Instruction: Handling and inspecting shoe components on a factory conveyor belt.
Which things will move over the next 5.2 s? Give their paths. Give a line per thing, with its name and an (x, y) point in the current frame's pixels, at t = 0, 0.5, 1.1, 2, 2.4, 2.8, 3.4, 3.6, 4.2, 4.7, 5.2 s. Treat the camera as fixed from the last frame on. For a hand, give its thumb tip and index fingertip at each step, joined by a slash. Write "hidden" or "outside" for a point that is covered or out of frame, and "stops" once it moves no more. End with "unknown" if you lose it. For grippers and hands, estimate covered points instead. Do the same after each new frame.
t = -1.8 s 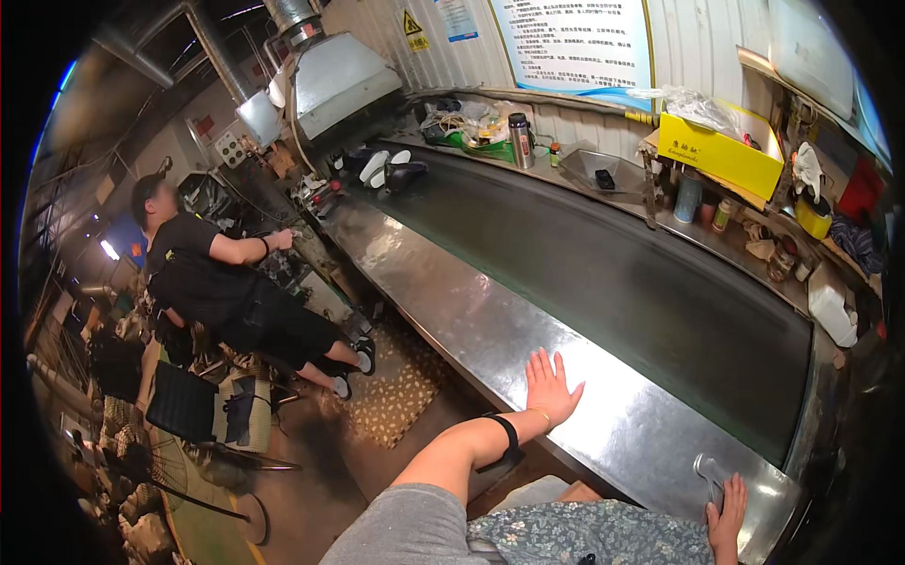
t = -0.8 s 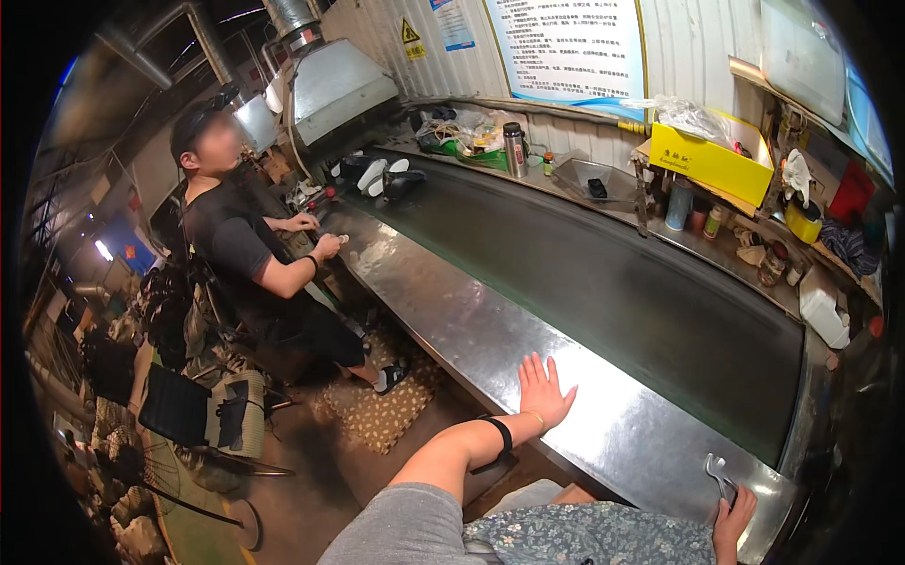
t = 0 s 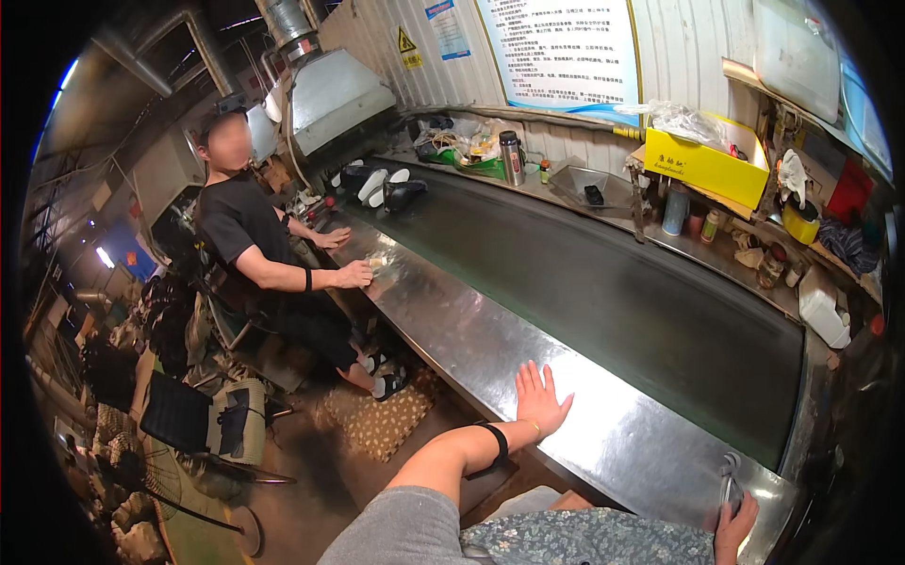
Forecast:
metal lasting pliers: (731, 480) (735, 483) (742, 480) (743, 482) (740, 488) (748, 487) (739, 488) stops

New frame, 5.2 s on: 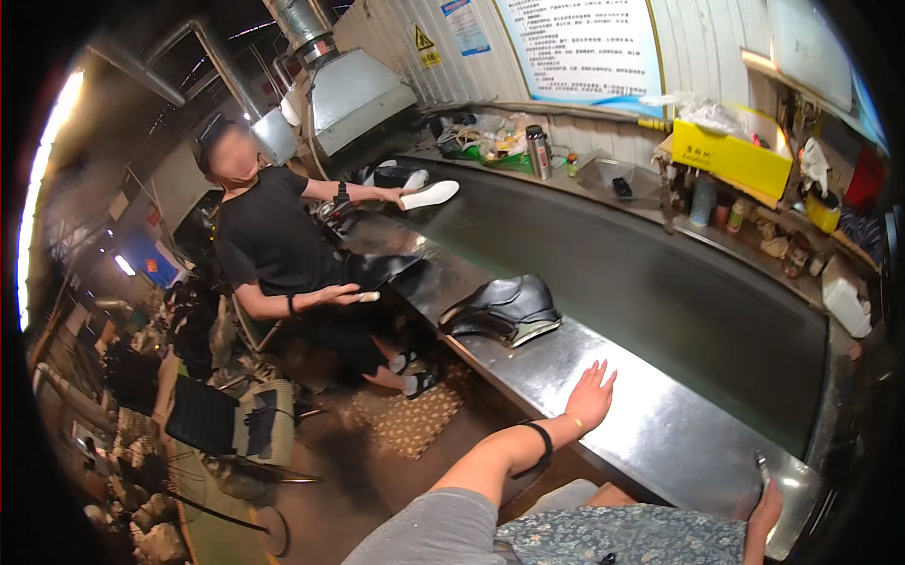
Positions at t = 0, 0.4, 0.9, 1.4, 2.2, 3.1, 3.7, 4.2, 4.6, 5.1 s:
black leather shoe on a last: (505, 311) (505, 311) (505, 311) (505, 311) (505, 311) (505, 311) (568, 352) outside outside outside
right hand: (769, 489)/(773, 479) (772, 489)/(777, 480) (771, 491)/(776, 480) (760, 498)/(770, 481) (759, 497)/(770, 480) (758, 563)/(766, 556) outside unknown

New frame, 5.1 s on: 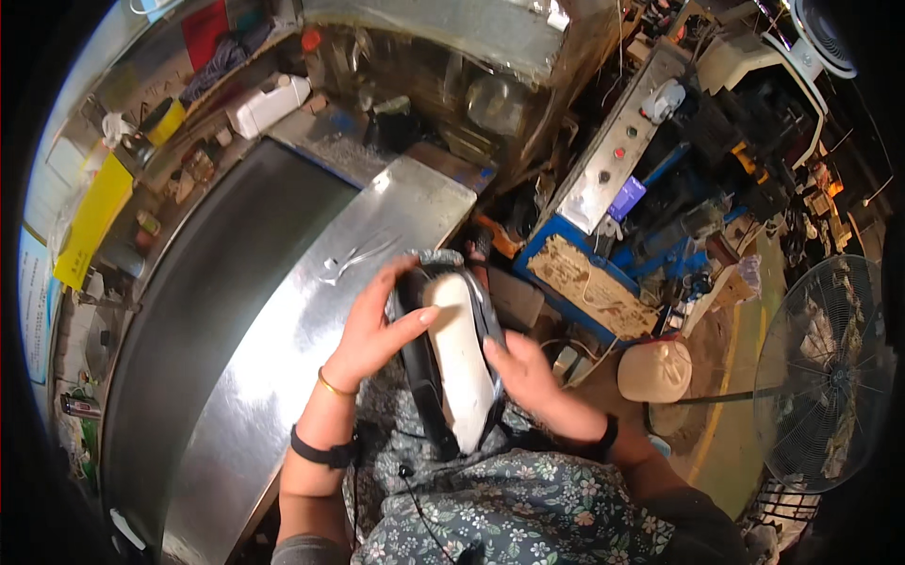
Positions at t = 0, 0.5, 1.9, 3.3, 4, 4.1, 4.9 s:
black leather shoe on a last: (450, 356) (451, 373) (441, 357) (453, 369) (492, 248) (493, 226) hidden
left hand: (427, 313)/(405, 262) (433, 320)/(402, 283) (387, 349)/(388, 321) (483, 365)/(440, 272) (370, 287)/(350, 261) (369, 289)/(350, 262) (380, 279)/(358, 252)
right hand: (480, 354)/(471, 344) (463, 331)/(457, 337) (448, 376)/(464, 318) (489, 325)/(457, 265) (566, 254)/(551, 242) (561, 216)/(542, 209) (434, 206)/(434, 182)

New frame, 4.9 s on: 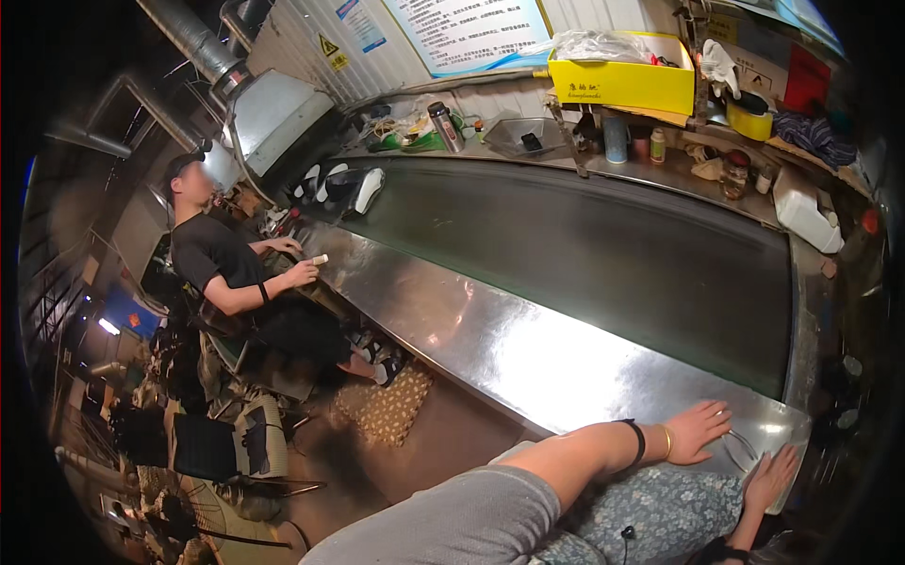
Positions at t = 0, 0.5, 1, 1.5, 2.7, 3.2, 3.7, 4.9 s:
left hand: (705, 453)/(726, 420) (608, 368)/(600, 331) unknown

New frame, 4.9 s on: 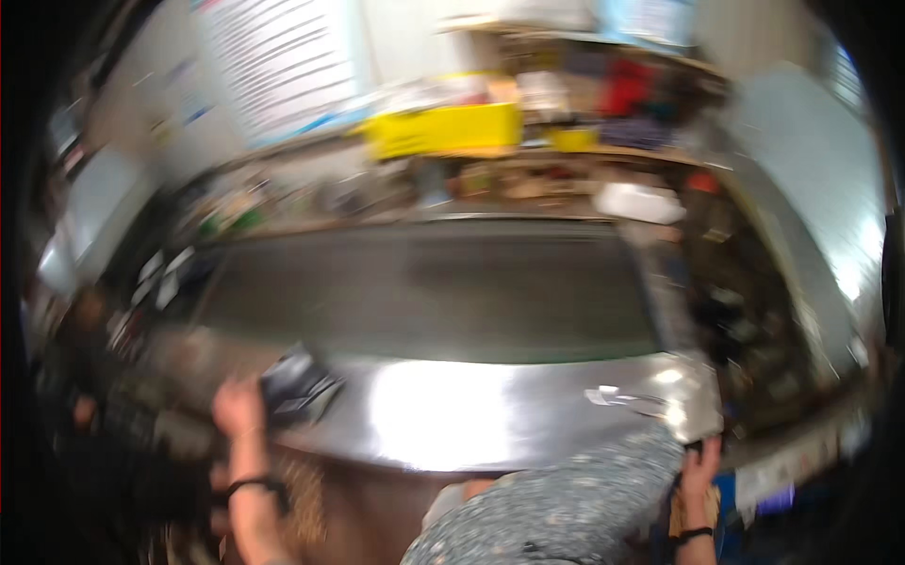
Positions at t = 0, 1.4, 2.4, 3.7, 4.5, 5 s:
black leather shoe on a last: (293, 387) (624, 512) (613, 537) (614, 522) (606, 527) (600, 520)
left hand: (251, 382)/(235, 380) (683, 461)/(681, 474) (655, 504)/(666, 470) (601, 469)/(619, 470) (670, 491)/(678, 465) (662, 493)/(670, 454)
right hand: (693, 453)/(706, 436) (653, 531)/(682, 496) (641, 528)/(654, 527) (618, 551)/(655, 520) (684, 470)/(669, 457) (657, 498)/(680, 467)

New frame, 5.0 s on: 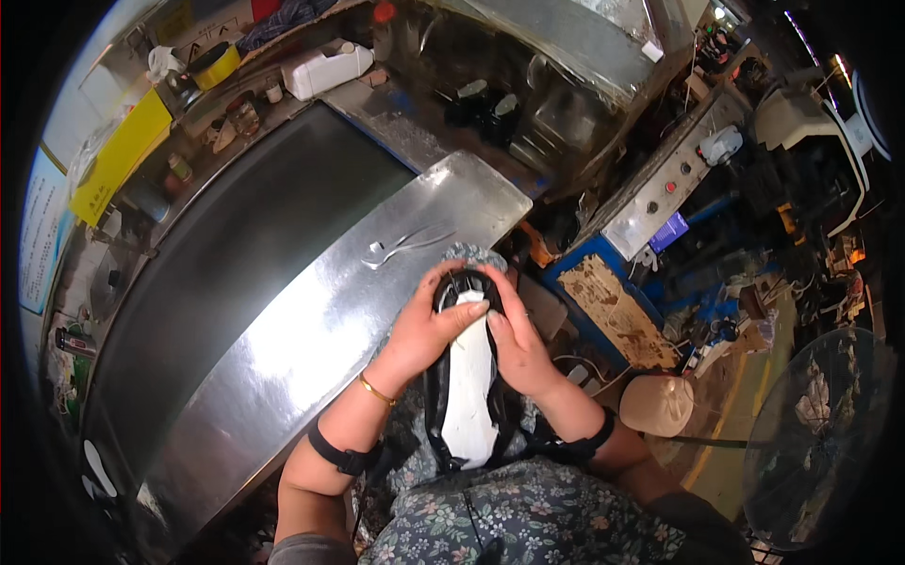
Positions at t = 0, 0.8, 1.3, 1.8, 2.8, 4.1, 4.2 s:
metal lasting pliers: (400, 246) (400, 246) (400, 246) (400, 246) (400, 246) (358, 173) (352, 168)
black leather shoe on a last: (465, 370) (461, 381) (585, 374) (534, 343) (540, 136) (489, 129) (489, 129)
left hand: (483, 310)/(467, 266) (475, 300)/(461, 262) (596, 447)/(628, 379) (369, 286)/(353, 260) stops
right hand: (488, 317)/(488, 271) (494, 359)/(495, 309) (618, 329)/(593, 323) (544, 261)/(545, 239) (521, 146)/(539, 143) (378, 174)/(382, 184) (366, 171)/(372, 181)

